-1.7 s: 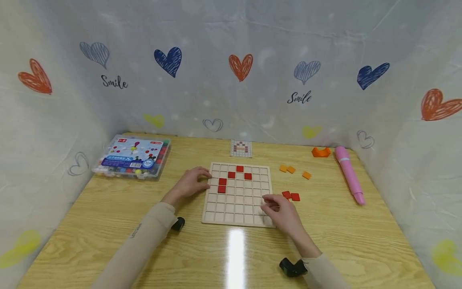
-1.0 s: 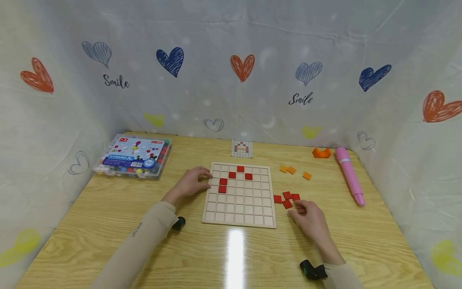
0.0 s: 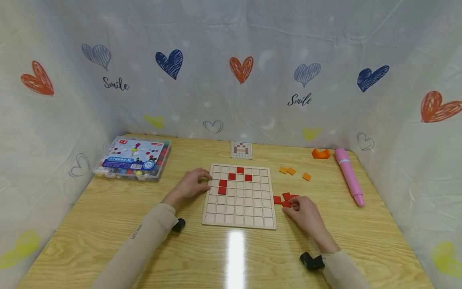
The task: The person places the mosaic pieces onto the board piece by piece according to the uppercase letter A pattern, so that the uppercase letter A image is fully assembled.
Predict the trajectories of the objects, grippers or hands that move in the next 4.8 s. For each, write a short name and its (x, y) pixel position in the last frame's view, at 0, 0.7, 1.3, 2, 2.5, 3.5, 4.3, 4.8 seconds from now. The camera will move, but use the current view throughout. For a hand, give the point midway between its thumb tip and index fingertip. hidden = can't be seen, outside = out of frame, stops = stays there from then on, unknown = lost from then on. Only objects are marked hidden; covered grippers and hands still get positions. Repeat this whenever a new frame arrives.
red square mosaic tile: (287, 205) (288, 209) (286, 206) (269, 196) (251, 199) (225, 198) stops
right hand: (286, 207) (286, 210) (284, 208) (268, 196) (249, 200) (224, 199) stops

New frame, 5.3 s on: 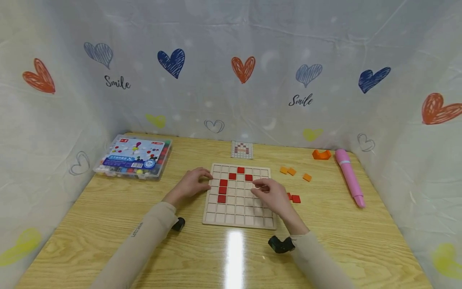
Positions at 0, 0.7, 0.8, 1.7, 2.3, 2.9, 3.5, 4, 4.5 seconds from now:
red square mosaic tile: (296, 198) (296, 198) (296, 198) (296, 198) (295, 199) (296, 196) (287, 184) (268, 181) (259, 186)
right hand: (251, 187) (306, 194) (307, 198) (293, 198) (292, 200) (293, 198) (284, 185) (268, 181) (259, 186)

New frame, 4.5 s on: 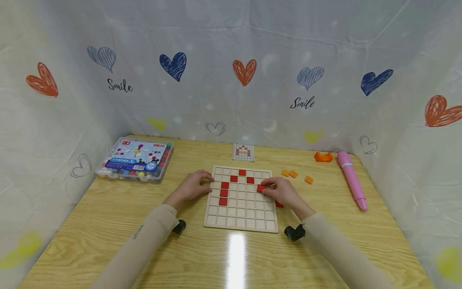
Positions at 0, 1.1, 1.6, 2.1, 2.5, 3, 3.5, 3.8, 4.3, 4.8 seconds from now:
red square mosaic tile: (289, 199) (289, 199) (289, 199) (289, 199) (289, 199) (289, 199) (288, 199) (287, 200) (290, 198) (280, 192)
right hand: (260, 188) (257, 188) (267, 186) (292, 193) (297, 197) (290, 198) (289, 200) (288, 200) (289, 198) (279, 194)

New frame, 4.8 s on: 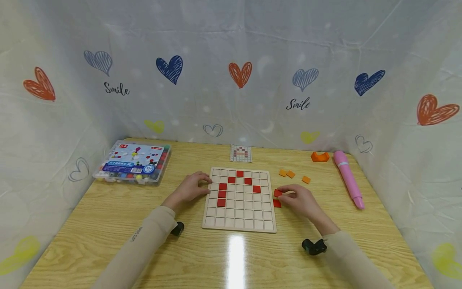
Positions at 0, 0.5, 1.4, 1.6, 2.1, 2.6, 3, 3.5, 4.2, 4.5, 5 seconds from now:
red square mosaic tile: (278, 193) (264, 197) (257, 197) stops
right hand: (277, 194) (263, 198) (257, 197) (257, 198) (257, 197) (273, 192) (288, 198) (280, 201) stops

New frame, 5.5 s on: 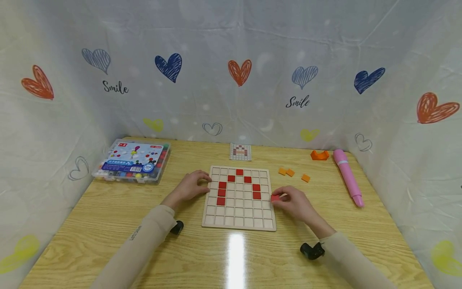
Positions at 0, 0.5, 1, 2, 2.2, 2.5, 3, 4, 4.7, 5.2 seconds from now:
red square mosaic tile: (275, 198) (266, 201) (260, 205) stops
orange square mosaic tile: (306, 178) (306, 178) (306, 178) (306, 178) (306, 178) (306, 178) (306, 178) (305, 178) (307, 178) (293, 176)
right hand: (271, 200) (263, 202) (258, 205) (256, 205) (256, 205) (267, 194) (306, 174) (303, 178) (304, 178) (291, 176)

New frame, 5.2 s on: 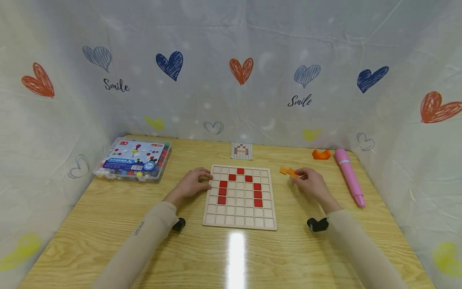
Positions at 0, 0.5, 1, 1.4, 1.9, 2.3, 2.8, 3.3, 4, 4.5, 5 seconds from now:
orange square mosaic tile: (295, 175) (264, 183) (243, 188) (235, 192) (232, 192) stops
right hand: (292, 176) (261, 184) (240, 190) (233, 192) (231, 192) (229, 193) (229, 193) (253, 184) (298, 173) (290, 171) (289, 172)

